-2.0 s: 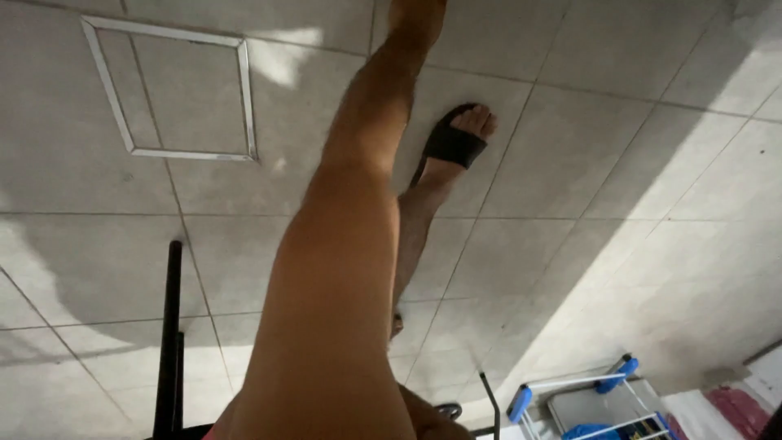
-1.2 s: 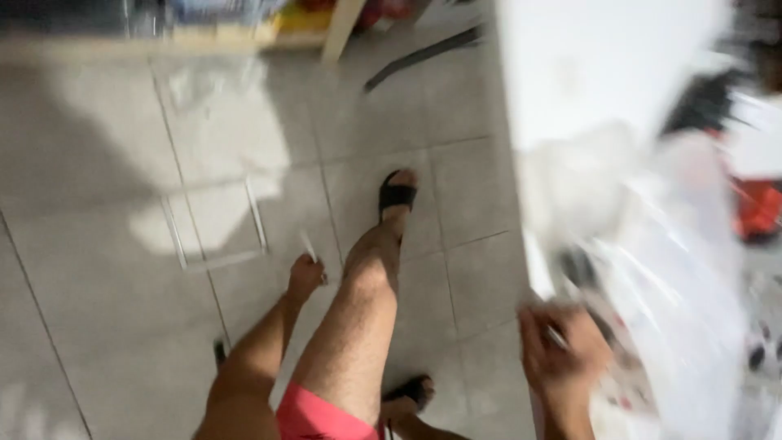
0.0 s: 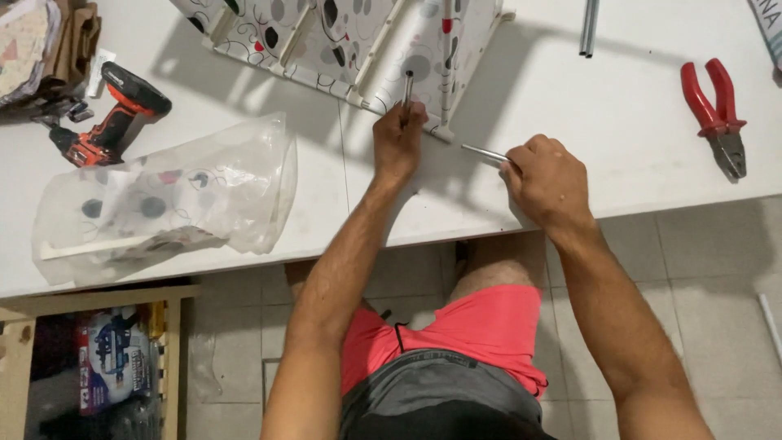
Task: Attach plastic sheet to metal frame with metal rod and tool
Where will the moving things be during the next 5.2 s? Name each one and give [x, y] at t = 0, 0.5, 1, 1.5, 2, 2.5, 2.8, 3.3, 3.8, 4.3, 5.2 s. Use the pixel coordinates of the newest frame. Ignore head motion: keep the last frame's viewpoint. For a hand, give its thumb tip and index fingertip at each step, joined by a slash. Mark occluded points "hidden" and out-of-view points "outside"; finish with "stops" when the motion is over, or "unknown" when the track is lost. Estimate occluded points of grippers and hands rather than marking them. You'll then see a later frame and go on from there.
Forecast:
short metal rod: [407, 98] [439, 97] [440, 94] [457, 91] [472, 90] [456, 100] [463, 100] [469, 99] [452, 163] [429, 164] [429, 164]
short metal rod: [494, 155] [483, 146] [480, 147] [477, 142] [492, 144] [481, 148] [482, 148] [511, 132] [507, 140] [520, 151] [520, 151]
clear plastic bag with parts: [165, 205] [165, 205] [165, 205] [165, 205] [165, 205] [165, 205] [165, 205] [165, 205] [165, 205] [165, 205] [98, 255]
left hand: [416, 104]/[426, 116] [439, 116]/[442, 109] [437, 120]/[443, 113] [440, 115]/[446, 104] [453, 118]/[458, 103] [446, 121]/[449, 109] [451, 120]/[446, 108] [448, 122]/[445, 104] [421, 173]/[435, 151] [273, 216]/[246, 197] [286, 242]/[291, 231]
right hand: [508, 163]/[514, 161] [495, 151]/[501, 154] [490, 151]/[496, 157] [488, 148]/[494, 150] [495, 150]/[503, 149] [487, 154]/[495, 155] [488, 154]/[494, 154] [526, 146]/[521, 141] [521, 147]/[520, 139] [432, 203]/[432, 199] [208, 202]/[201, 191]

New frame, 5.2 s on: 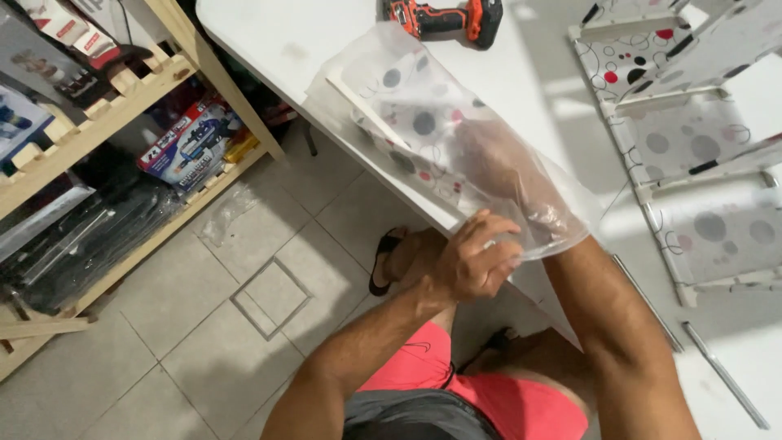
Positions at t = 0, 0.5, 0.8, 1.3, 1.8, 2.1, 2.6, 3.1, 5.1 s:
circle-patterned plastic sheet: hidden [448, 153] [486, 167] [717, 297] [756, 387] [781, 395] [749, 346] [744, 353] [725, 339]
clear plastic bag with parts: [440, 147] [439, 155] [438, 146] [446, 138] [433, 127] stops
left hand: [519, 262]/[519, 253] [466, 227]/[457, 171] [438, 188]/[430, 130] [483, 198]/[487, 161] [629, 350]/[619, 343] [604, 269]/[609, 252] [635, 286]/[653, 275] [629, 267]/[641, 243] [609, 319]/[642, 294]
right hand: [455, 154]/[457, 140] [452, 160]/[453, 144] [513, 196]/[520, 196] [672, 291]/[675, 296] [617, 373]/[627, 391] [720, 394]/[720, 400] [706, 398]/[725, 394] [759, 419]/[771, 421] unknown

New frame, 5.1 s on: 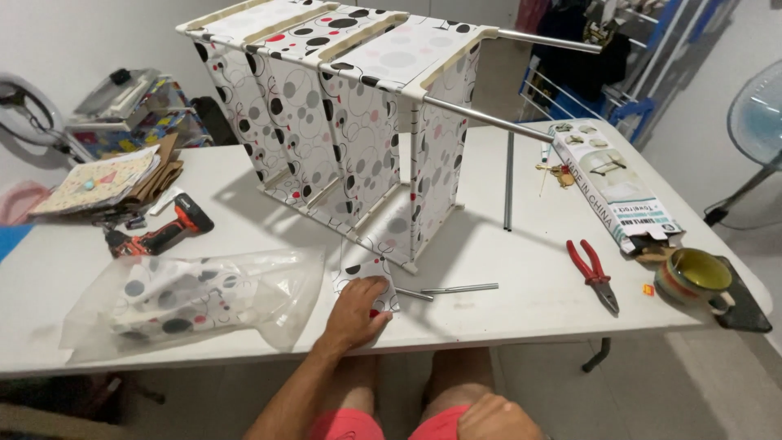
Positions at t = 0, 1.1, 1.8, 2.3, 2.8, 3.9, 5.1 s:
short metal rod: [489, 119] [482, 127] hidden hidden [444, 108] [449, 108] [464, 7]
short metal rod: [549, 42] [549, 42] [549, 42] [549, 42] [549, 42] [549, 42] [469, 41]
circle-patterned plastic sheet: [367, 279] [226, 217] [226, 217] [226, 217] [226, 217] [226, 217] hidden
circle-patterned shelf rack: [342, 128] [342, 128] [337, 141] [332, 145] [319, 139] [316, 132] [309, 138]
left hand: [389, 316]/[388, 286] [382, 212]/[373, 189] [442, 106]/[431, 100] [440, 105]/[424, 102] [435, 109]/[421, 101] [430, 106]/[420, 96] [443, 27]/[434, 40]

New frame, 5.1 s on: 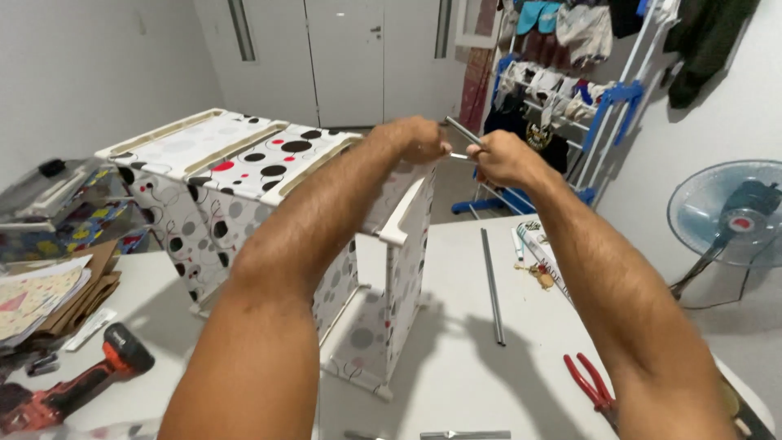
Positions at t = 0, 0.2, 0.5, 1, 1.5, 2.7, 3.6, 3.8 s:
short metal rod: [467, 133] [467, 136] [461, 159] [464, 168] [466, 181] [469, 205] [501, 175] [500, 179]
short metal rod: [466, 158] [467, 162] [463, 168] [459, 139] hidden hidden [486, 144] [488, 147]
circle-patterned shelf rack: [287, 232] [289, 232] [294, 232] [282, 171] [284, 169] [278, 184] stops
left hand: [445, 148]/[434, 157] [450, 157]/[445, 163] [449, 159]/[447, 171] [455, 159]/[445, 179] [467, 181]/[463, 191] [458, 183]/[461, 198] [465, 179]/[462, 196] [465, 176]/[463, 193]
right hand: [469, 151]/[472, 177] [470, 160]/[469, 180] [469, 167]/[473, 185] [469, 179]/[472, 199] [464, 197]/[472, 218] [483, 206]/[489, 218] [497, 192]/[501, 215] [499, 197]/[510, 214]

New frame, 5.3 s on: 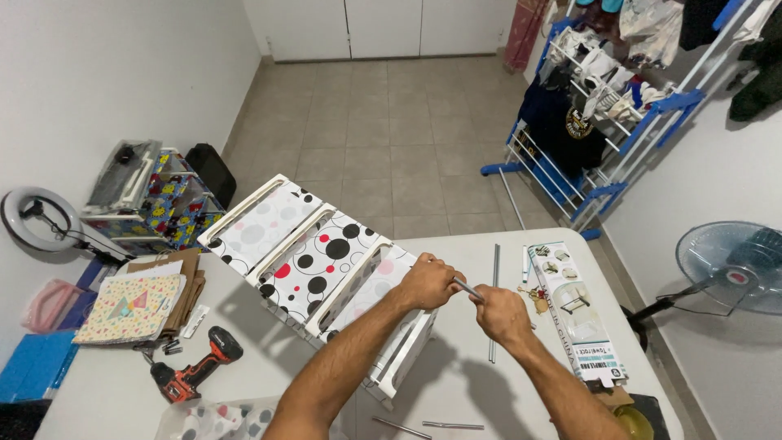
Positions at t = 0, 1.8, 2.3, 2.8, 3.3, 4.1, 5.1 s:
short metal rod: [469, 290] [468, 411] [454, 405] outside [454, 432] [475, 390] [523, 366]
short metal rod: hidden [480, 411] [462, 403] outside [465, 433] [485, 393] [533, 371]
circle-patterned plastic sheet: hidden [364, 381] outside outside outside [449, 428] [496, 408]
circle-patterned shelf rack: [324, 281] [382, 316] stops
left hand: [463, 287]/[462, 287] [461, 283]/[470, 266] outside outside outside outside/[443, 438] [471, 420]/[469, 415]
right hand: [478, 295]/[477, 305] [475, 421]/[477, 431] [461, 416]/[465, 427] outside outside [478, 427]/[467, 401] [508, 396]/[509, 379]

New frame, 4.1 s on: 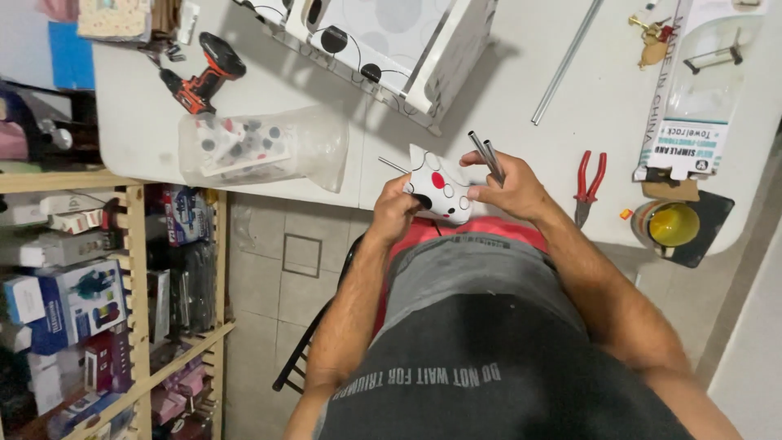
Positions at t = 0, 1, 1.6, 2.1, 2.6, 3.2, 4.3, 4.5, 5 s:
short metal rod: [481, 154] [554, 139] [557, 164] [575, 188] [574, 217] [528, 195] [535, 200] [540, 198] [544, 199]
short metal rod: [494, 160] [565, 149] [577, 168] [596, 185] [588, 212] [551, 197] [593, 198] [601, 196] [606, 197]
circle-patterned plastic sheet: [437, 187] [490, 183] [485, 192] [489, 196] [472, 212] [499, 233] [509, 249] stops
left hand: [420, 204]/[428, 195] [453, 189]/[452, 184] [458, 189]/[458, 193] [449, 174]/[448, 190] [404, 151]/[420, 149] [502, 198]/[500, 176] [488, 193]/[500, 199] [489, 189]/[501, 198] [491, 187]/[503, 199]
right hand: [469, 194]/[468, 165] [513, 172]/[526, 151] [516, 171]/[527, 161] [527, 177]/[544, 184] [537, 246]/[535, 225] [499, 209]/[515, 202] [562, 190]/[555, 197] [567, 188]/[560, 195] [569, 190]/[563, 196]

